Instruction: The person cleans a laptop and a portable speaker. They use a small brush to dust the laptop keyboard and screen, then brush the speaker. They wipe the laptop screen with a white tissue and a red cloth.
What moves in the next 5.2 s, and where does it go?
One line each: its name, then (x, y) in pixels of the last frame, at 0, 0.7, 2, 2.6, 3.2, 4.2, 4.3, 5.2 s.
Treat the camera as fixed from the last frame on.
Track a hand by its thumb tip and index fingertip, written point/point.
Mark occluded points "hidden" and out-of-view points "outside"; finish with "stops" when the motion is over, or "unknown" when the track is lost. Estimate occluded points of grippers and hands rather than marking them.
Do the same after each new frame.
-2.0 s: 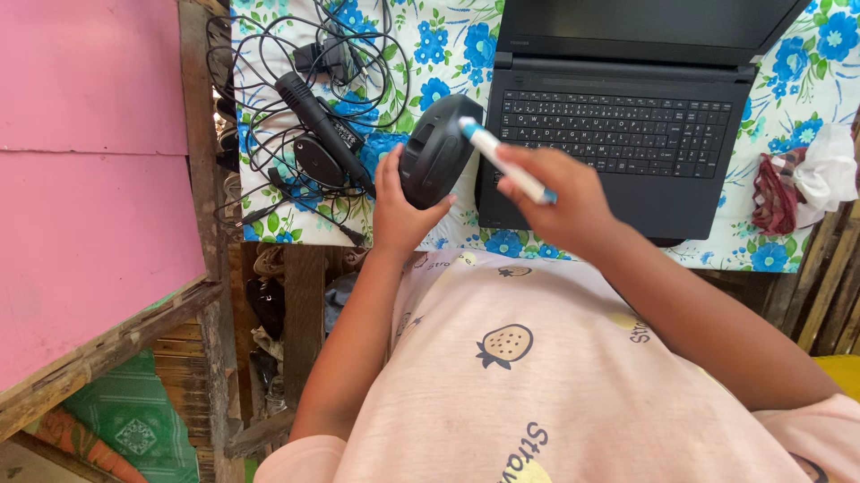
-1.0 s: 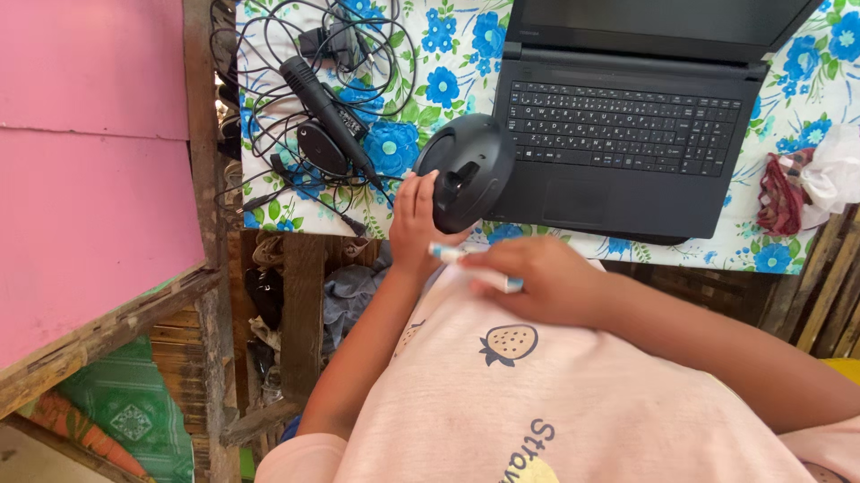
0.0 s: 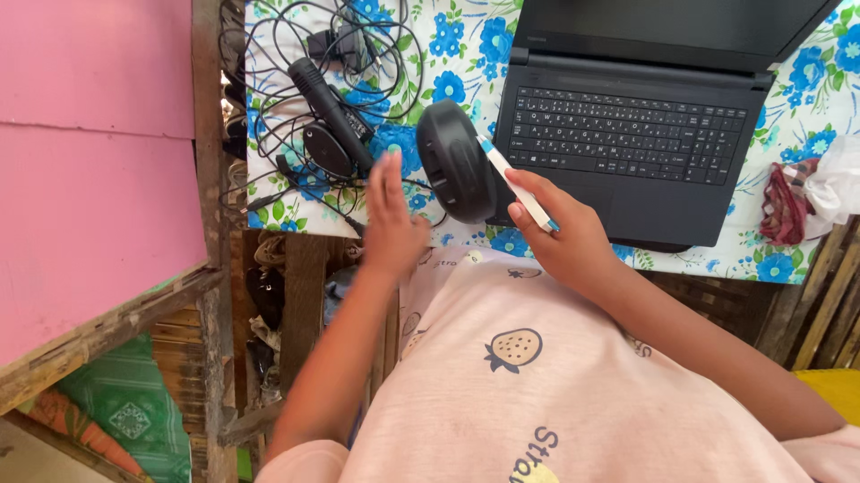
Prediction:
black round portable speaker: (456, 161) (445, 152) (448, 169) (446, 170) (448, 168) (408, 110) stops
small white and blue brush: (517, 184) (557, 184) (505, 194) (473, 208) (481, 226) (552, 263) (586, 255) (734, 240)
left hand: (419, 208)/(398, 148) (435, 173)/(403, 110) (456, 209)/(406, 145) (455, 213)/(407, 152) (453, 213)/(404, 156) (397, 212)/(428, 185) (414, 218)/(437, 209) (541, 198)/(529, 225)
right hand: (509, 207)/(507, 170) (546, 193)/(549, 169) (494, 200)/(489, 189) (468, 211)/(461, 202) (468, 227)/(471, 219) (574, 253)/(551, 254) (581, 264)/(568, 260) (727, 262)/(727, 242)

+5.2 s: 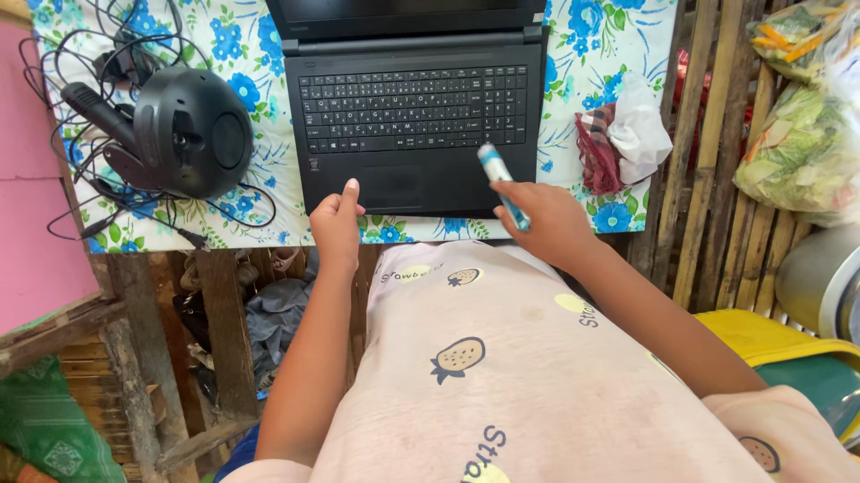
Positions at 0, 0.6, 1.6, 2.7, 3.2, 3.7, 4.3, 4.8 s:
small white and blue brush: (504, 186) (553, 138) (450, 184) (551, 157) (588, 162) (607, 110) (602, 34) (602, 34)
black laptop: (414, 94) (426, 80) (429, 79) (428, 48) (438, 30) stops
white tissue: (640, 127) (640, 127) (640, 127) (640, 127) (640, 127) (640, 127) (640, 127) (652, 112)
left hand: (352, 182)/(357, 210) (331, 201)/(316, 177) (330, 196)/(316, 171) (330, 145)/(302, 95) (383, 122)/(375, 83) (447, 159)/(448, 124) (430, 194)/(422, 161) (437, 191)/(423, 153)
right hand: (500, 210)/(501, 190) (536, 156)/(549, 134) (447, 202)/(448, 179) (546, 165)/(561, 150) (588, 139)/(602, 132) (616, 82)/(623, 78) (612, 85)/(610, 60) (681, 102)/(680, 105)

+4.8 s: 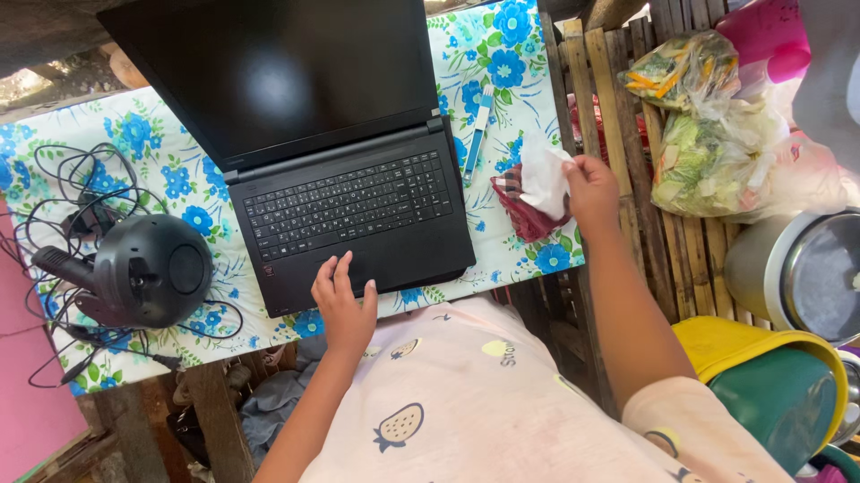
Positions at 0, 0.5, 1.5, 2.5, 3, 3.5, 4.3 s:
white tissue: (547, 174) (502, 205) (393, 173) (232, 57) (346, 16) outside outside
left hand: (371, 285)/(350, 256) (464, 246)/(461, 224) (270, 215)/(266, 207) (312, 312)/(263, 243) (310, 308)/(264, 240) (313, 307)/(264, 242) (313, 294)/(270, 241)
right hand: (563, 166)/(564, 167) (497, 200)/(492, 202) (382, 175)/(366, 156) (173, 79)/(168, 37) (215, 22)/outside outside outside

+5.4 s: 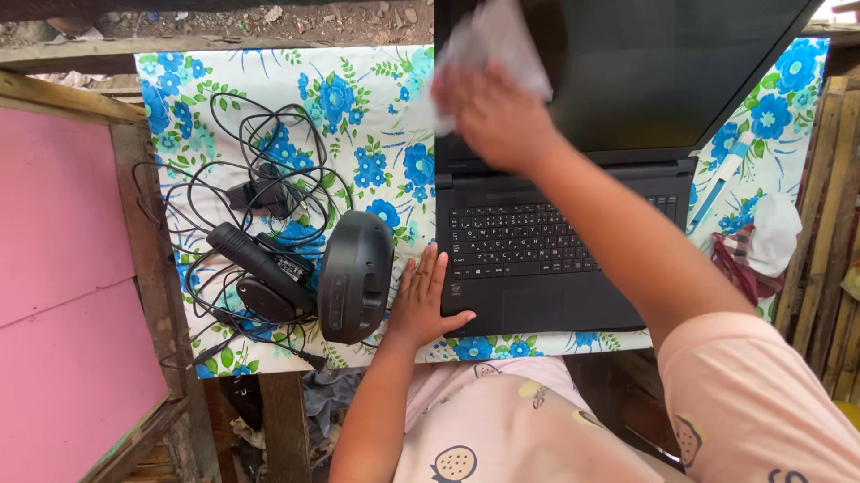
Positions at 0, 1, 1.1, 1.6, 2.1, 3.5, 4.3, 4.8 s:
white tissue: (486, 64) (509, 79) (477, 118) (514, 89) (512, 104) (498, 126) (680, 97) (636, 117)
left hand: (471, 317)/(440, 254) (457, 288)/(439, 252) (454, 283)/(437, 251) (450, 284)/(433, 248) (448, 282)/(430, 246) (449, 281)/(428, 245) (449, 278)/(431, 243) (450, 275)/(426, 242)
right hand: (460, 118)/(442, 83) (479, 147)/(467, 108) (474, 157)/(464, 119) (488, 115)/(509, 72) (498, 132)/(514, 88) (478, 150)/(491, 110) (629, 90)/(668, 63) (601, 123)/(614, 99)

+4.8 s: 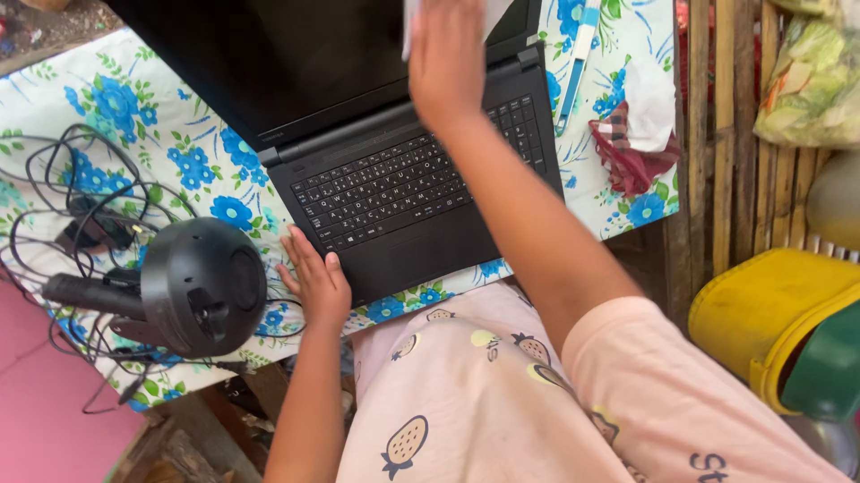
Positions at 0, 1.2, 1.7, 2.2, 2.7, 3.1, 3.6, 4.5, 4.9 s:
white tissue: (454, 19) outside outside outside outside outside outside outside outside
left hand: (332, 252)/(295, 228) (382, 272)/(300, 226) (384, 272)/(305, 227) (391, 279)/(314, 233) stops
right hand: (417, 39)/(424, 4) (476, 1)/outside (465, 6)/outside outside outside (501, 14)/outside (505, 12)/outside outside outside

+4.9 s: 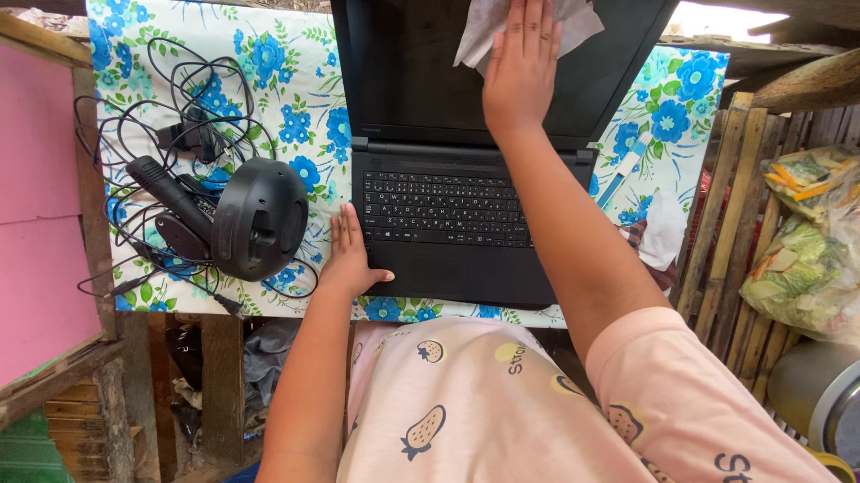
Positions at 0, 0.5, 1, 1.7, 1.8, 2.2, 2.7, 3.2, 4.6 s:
white tissue: (527, 30) (488, 25) outside (542, 135) (555, 138) (447, 136) (473, 143) (572, 131) (396, 29)
right hand: (485, 49)/(503, 11) (458, 71)/(467, 23) (360, 34)/outside (528, 169)/(520, 137) (540, 170)/(539, 138) (411, 150)/(415, 125) (450, 156)/(457, 126) (558, 145)/(597, 115) (342, 55)/outside

